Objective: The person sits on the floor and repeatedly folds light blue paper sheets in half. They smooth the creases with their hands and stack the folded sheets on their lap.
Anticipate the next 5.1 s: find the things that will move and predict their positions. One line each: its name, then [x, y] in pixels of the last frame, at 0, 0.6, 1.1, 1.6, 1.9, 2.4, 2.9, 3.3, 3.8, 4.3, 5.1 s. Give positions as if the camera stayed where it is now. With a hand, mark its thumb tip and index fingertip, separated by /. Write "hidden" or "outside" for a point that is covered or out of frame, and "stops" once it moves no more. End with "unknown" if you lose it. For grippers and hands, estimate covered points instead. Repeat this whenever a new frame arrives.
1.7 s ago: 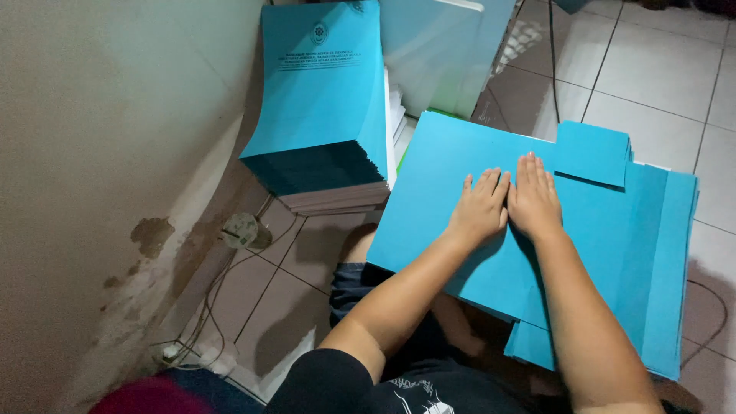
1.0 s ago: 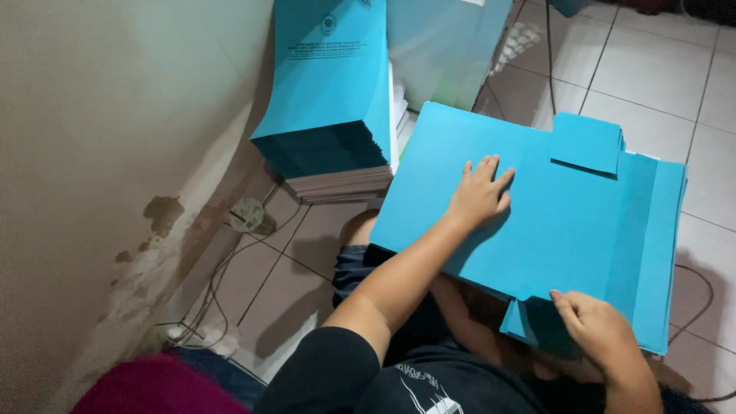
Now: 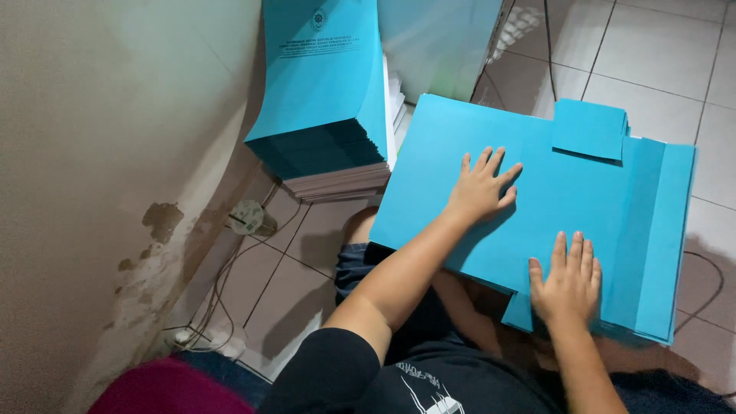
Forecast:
left hand: [514, 189]/[520, 167] [514, 189]/[520, 164] [514, 191]/[521, 166] [514, 192]/[522, 167] [513, 188]/[521, 165] [515, 190]/[522, 165] [515, 190]/[523, 165] [516, 192]/[523, 166] [515, 192]/[522, 166] [515, 191]/[521, 166] [535, 194]/[528, 162]
right hand: [532, 262]/[561, 237] [592, 249]/[626, 227] [616, 208]/[649, 189] [622, 192]/[657, 171] [624, 181]/[657, 161] [615, 165]/[652, 147] [579, 154]/[609, 155] [561, 144]/[605, 128] [536, 130]/[559, 122] [604, 183]/[647, 170] [597, 224]/[644, 203]

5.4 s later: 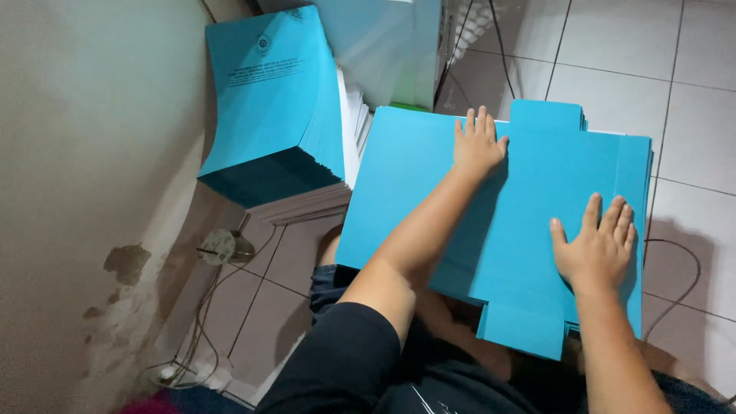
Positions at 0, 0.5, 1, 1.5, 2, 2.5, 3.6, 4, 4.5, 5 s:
left hand: [506, 138]/[488, 113] [497, 221]/[497, 186] [488, 238]/[489, 200] [489, 236]/[489, 199] [493, 241]/[490, 200] [493, 239]/[489, 198] [496, 231]/[477, 190] [512, 166]/[482, 134] [497, 198]/[484, 161] [476, 221]/[473, 188]
right hand: [555, 220]/[601, 194] [554, 219]/[600, 194] [488, 287]/[499, 245] [528, 267]/[558, 233] [559, 162]/[606, 140] [498, 135]/[515, 115] [562, 220]/[612, 197] [562, 222]/[610, 198] [565, 222]/[613, 198] [515, 267]/[540, 228]

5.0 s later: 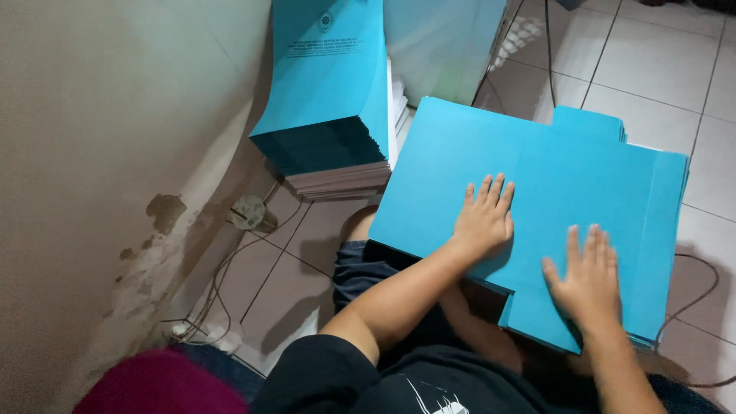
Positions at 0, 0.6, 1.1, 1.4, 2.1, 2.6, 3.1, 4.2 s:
left hand: [510, 214]/[511, 182] [506, 216]/[509, 182] [506, 214]/[508, 180] [507, 216]/[508, 182] [519, 193]/[520, 160] [536, 166]/[532, 136] [518, 244]/[526, 215] [483, 237]/[491, 204]
right hand: [545, 261]/[573, 227] [535, 178]/[562, 152] [526, 140]/[553, 114] [545, 165]/[584, 143] [597, 210]/[647, 195] [600, 206]/[650, 193] [582, 223]/[618, 201] [503, 127]/[511, 95]

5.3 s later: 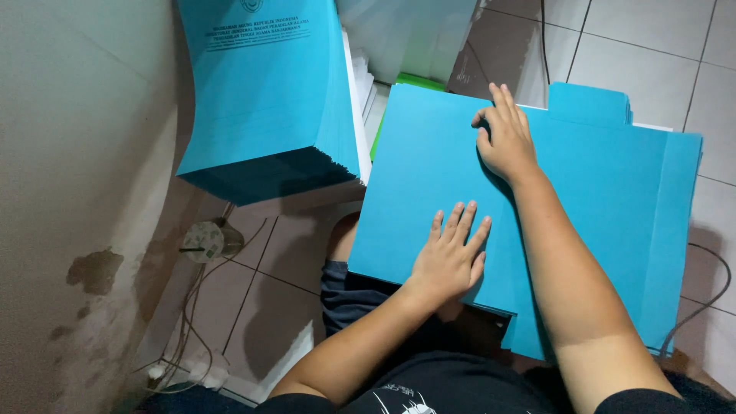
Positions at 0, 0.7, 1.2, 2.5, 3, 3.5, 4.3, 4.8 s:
light blue printed paper folder sheet: [259, 71] [259, 71] [259, 71] [254, 73] [356, 130] [652, 192] [555, 210] [539, 208]
left hand: [483, 253]/[491, 218] [484, 253]/[491, 217] [483, 253]/[491, 217] [278, 158]/[273, 139] [365, 247]/[384, 236] [513, 240]/[530, 230] [501, 235]/[507, 198] [503, 242]/[512, 202]
right hand: [481, 131]/[478, 124] [487, 131]/[487, 122] [482, 123]/[495, 86] [319, 195]/[313, 139] [435, 158]/[410, 147] [685, 274]/[713, 241] [638, 274]/[681, 241] [633, 271]/[674, 236]

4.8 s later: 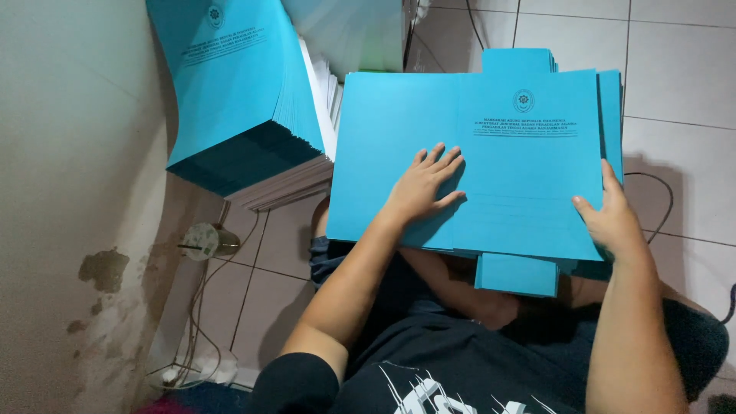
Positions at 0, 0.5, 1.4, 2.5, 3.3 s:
light blue printed paper folder sheet: [495, 163] [483, 166] [470, 158] [481, 170] [476, 168]
left hand: [462, 195]/[464, 158] [462, 198]/[466, 166] [457, 189]/[465, 168] [475, 136]/[473, 111] [482, 151]/[479, 123]
right hand: [577, 198]/[608, 161] [580, 196]/[610, 171] [538, 190]/[512, 180] [453, 212]/[458, 176] [548, 189]/[577, 164]

